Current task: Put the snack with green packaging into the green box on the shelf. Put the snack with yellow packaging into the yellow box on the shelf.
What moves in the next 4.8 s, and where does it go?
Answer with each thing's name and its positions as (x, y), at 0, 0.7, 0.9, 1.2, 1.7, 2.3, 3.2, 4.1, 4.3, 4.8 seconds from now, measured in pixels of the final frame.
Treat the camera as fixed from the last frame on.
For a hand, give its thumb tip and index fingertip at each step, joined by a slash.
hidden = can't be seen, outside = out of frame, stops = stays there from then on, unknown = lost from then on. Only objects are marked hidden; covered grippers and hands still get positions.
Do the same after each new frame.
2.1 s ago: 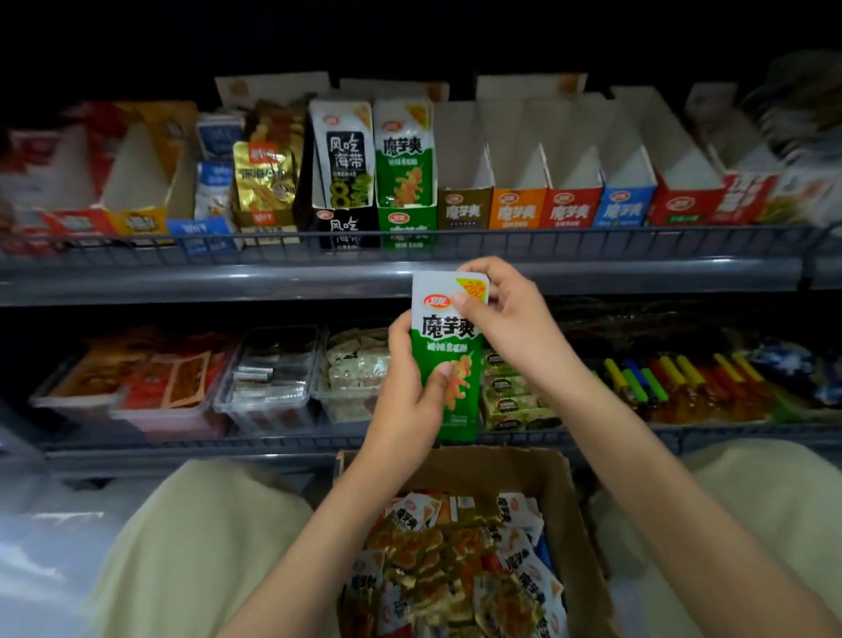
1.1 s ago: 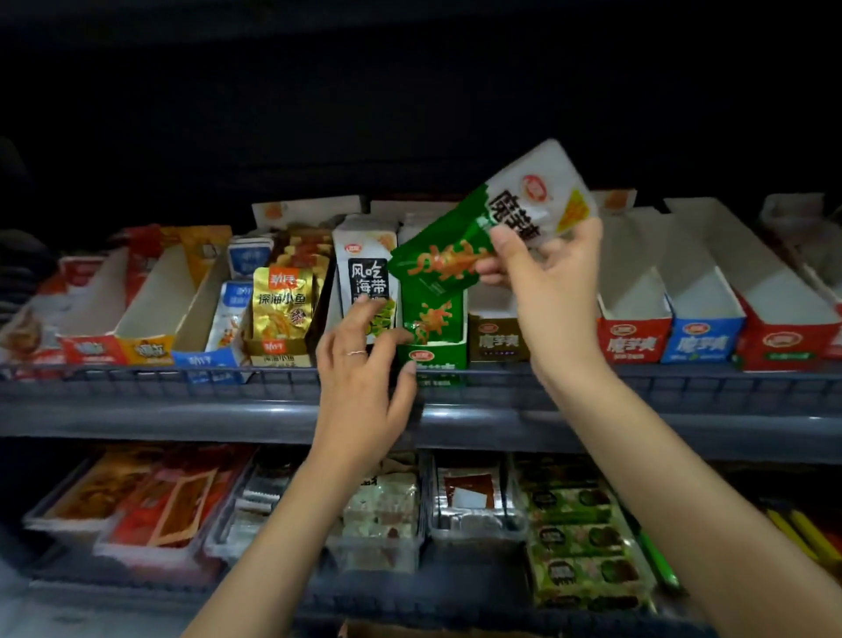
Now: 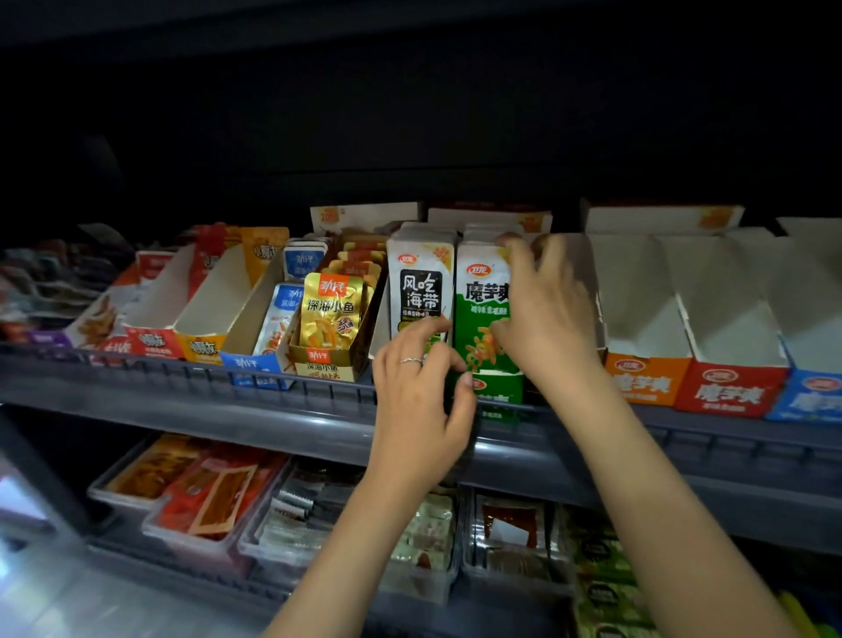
left hand: (464, 373)/(460, 371) (475, 386)/(463, 373) (475, 387)/(463, 373) (467, 382)/(462, 373) (466, 393)/(460, 368) outside outside outside outside outside
right hand: (506, 319)/(508, 234) (515, 279)/(543, 249) (570, 295)/(539, 282) (575, 370)/(523, 357) (572, 399)/(528, 358) outside outside outside outside outside

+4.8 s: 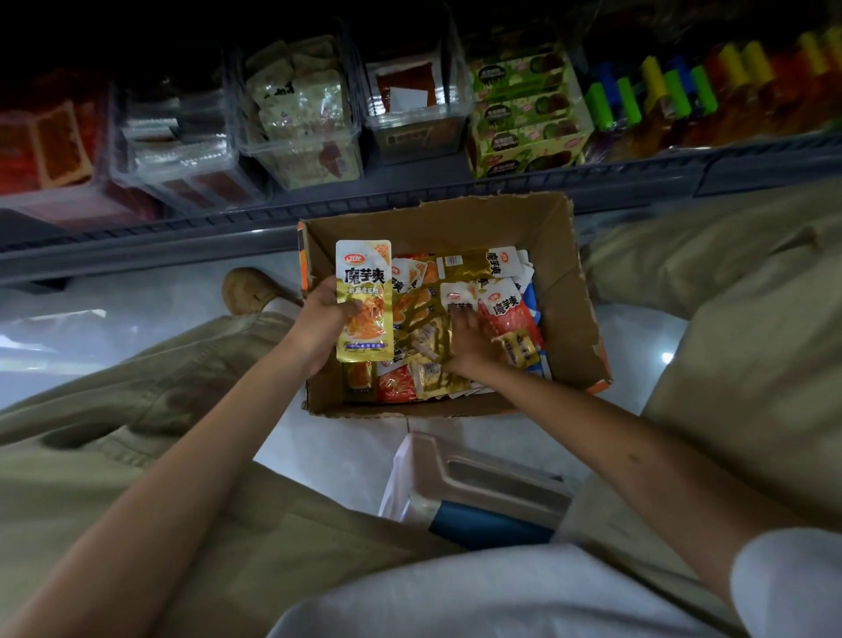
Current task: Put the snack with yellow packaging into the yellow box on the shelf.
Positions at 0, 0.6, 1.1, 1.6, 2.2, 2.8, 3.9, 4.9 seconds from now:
yellow konjac snack packet: (364, 300) (365, 304) (360, 319) (374, 304) outside outside outside outside
left hand: (361, 306)/(361, 284) (361, 306)/(361, 289) (360, 322)/(356, 300) (370, 281)/(395, 276) (376, 10)/outside unknown
right hand: (442, 368)/(458, 303) (471, 359)/(462, 329) (469, 354)/(470, 341) (456, 238)/(460, 239) (390, 103)/(400, 87) unknown

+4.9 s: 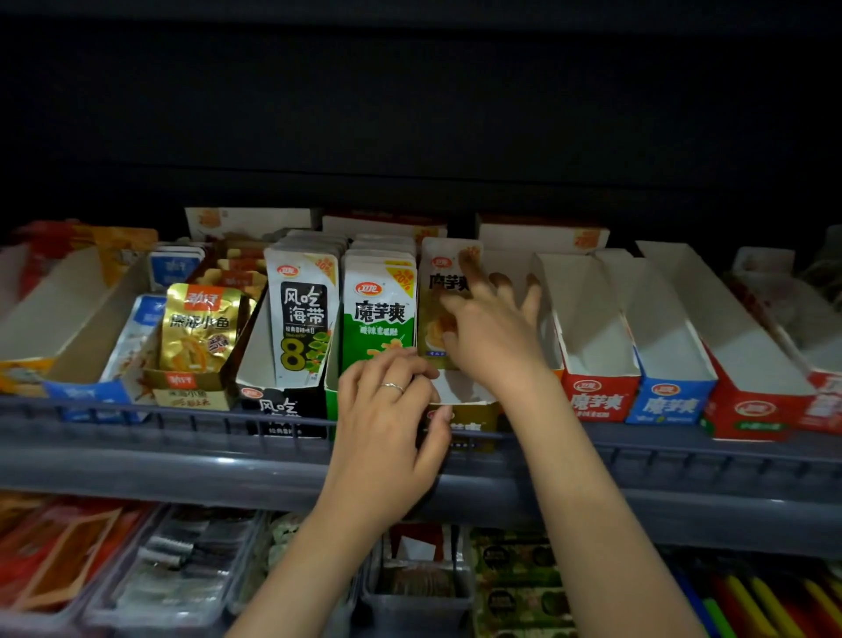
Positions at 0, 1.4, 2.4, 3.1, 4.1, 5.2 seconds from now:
yellow konjac snack packet: (449, 297) hidden hidden hidden hidden (446, 323)
left hand: (441, 404)/(434, 405) outside outside outside outside outside/(397, 611)
right hand: (444, 323)/(433, 278) outside outside outside outside (462, 597)/(460, 598)

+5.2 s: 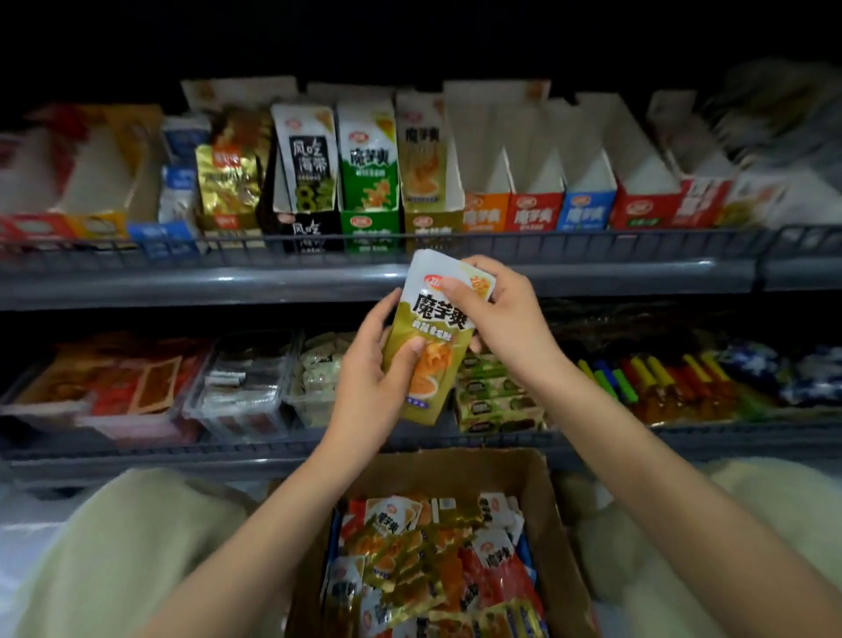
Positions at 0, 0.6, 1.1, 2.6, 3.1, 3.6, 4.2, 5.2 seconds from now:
yellow konjac snack packet: (432, 335) (451, 200) (452, 79) (423, 148) stops
yellow konjac snack packet: (435, 338) (453, 201) (454, 80) (423, 152) stops
left hand: (418, 338)/(408, 291) (451, 197)/(428, 171) (411, 201)/(402, 194) (405, 203)/(401, 215) (406, 205)/(402, 216) (405, 241)/(413, 228) (394, 523)/(401, 519) (350, 593)/(366, 583)
right hand: (442, 276)/(441, 280) (445, 164)/(442, 154) (461, 61)/(472, 37) (431, 174)/(413, 164) (436, 176)/(411, 150) (452, 160)/(433, 166) (488, 509)/(480, 513) outside/(471, 629)

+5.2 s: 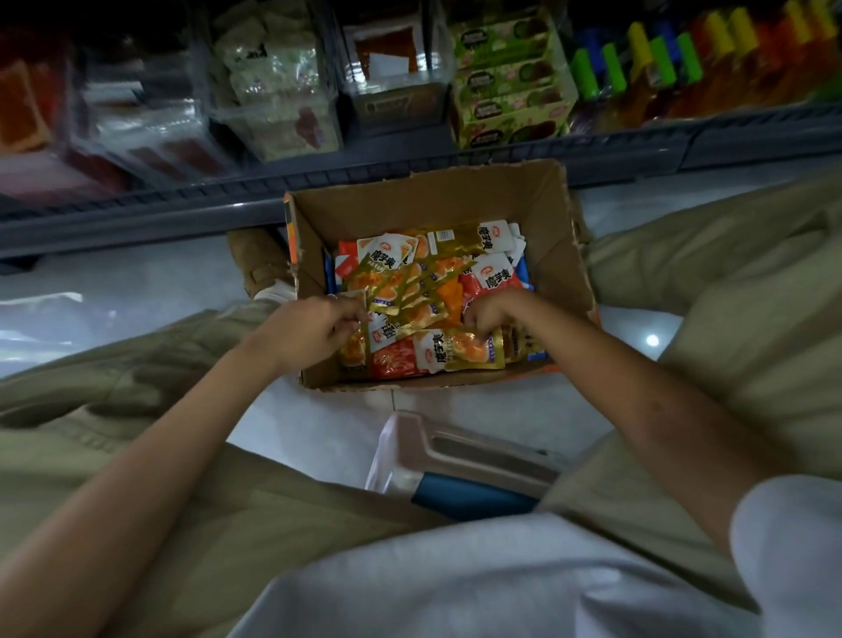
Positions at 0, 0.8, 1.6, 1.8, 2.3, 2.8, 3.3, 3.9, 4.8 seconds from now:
yellow konjac snack packet: (459, 350) (354, 280) (360, 286) (358, 287) (361, 289) (312, 156) outside hidden outside
yellow konjac snack packet: hidden (480, 346) (481, 347) (482, 347) (459, 314) (351, 134) outside hidden outside
left hand: (354, 320)/(370, 311) (352, 287)/(347, 273) (355, 293)/(352, 281) (353, 294)/(350, 283) (354, 295)/(353, 281) (295, 115)/(304, 132) outside unknown
right hand: (475, 343)/(473, 335) (483, 333)/(482, 326) (494, 344)/(470, 325) (493, 335)/(467, 325) (471, 302)/(468, 303) (369, 114)/(381, 97) outside unknown

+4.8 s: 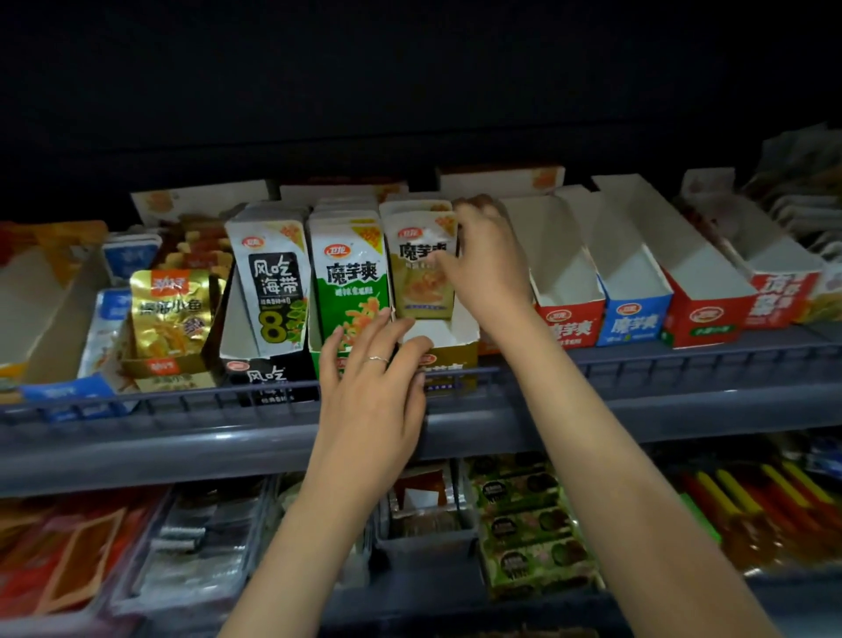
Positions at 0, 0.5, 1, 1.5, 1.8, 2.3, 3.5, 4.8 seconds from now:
yellow konjac snack packet: (421, 260) (419, 260) (420, 262) (421, 262) (421, 262) (416, 277) hidden hidden
yellow konjac snack packet: (424, 264) (420, 264) (422, 268) (423, 266) (422, 266) (417, 281) hidden hidden
left hand: (414, 372)/(424, 351) (418, 372)/(426, 350) (414, 377)/(424, 351) (412, 379)/(422, 351) (411, 381)/(423, 351) (395, 445)/(408, 419) outside outside
right hand: (432, 246)/(444, 213) (439, 242)/(421, 223) (439, 253)/(414, 221) (437, 264)/(420, 276) (436, 266)/(413, 273) (440, 341)/(426, 348) outside outside

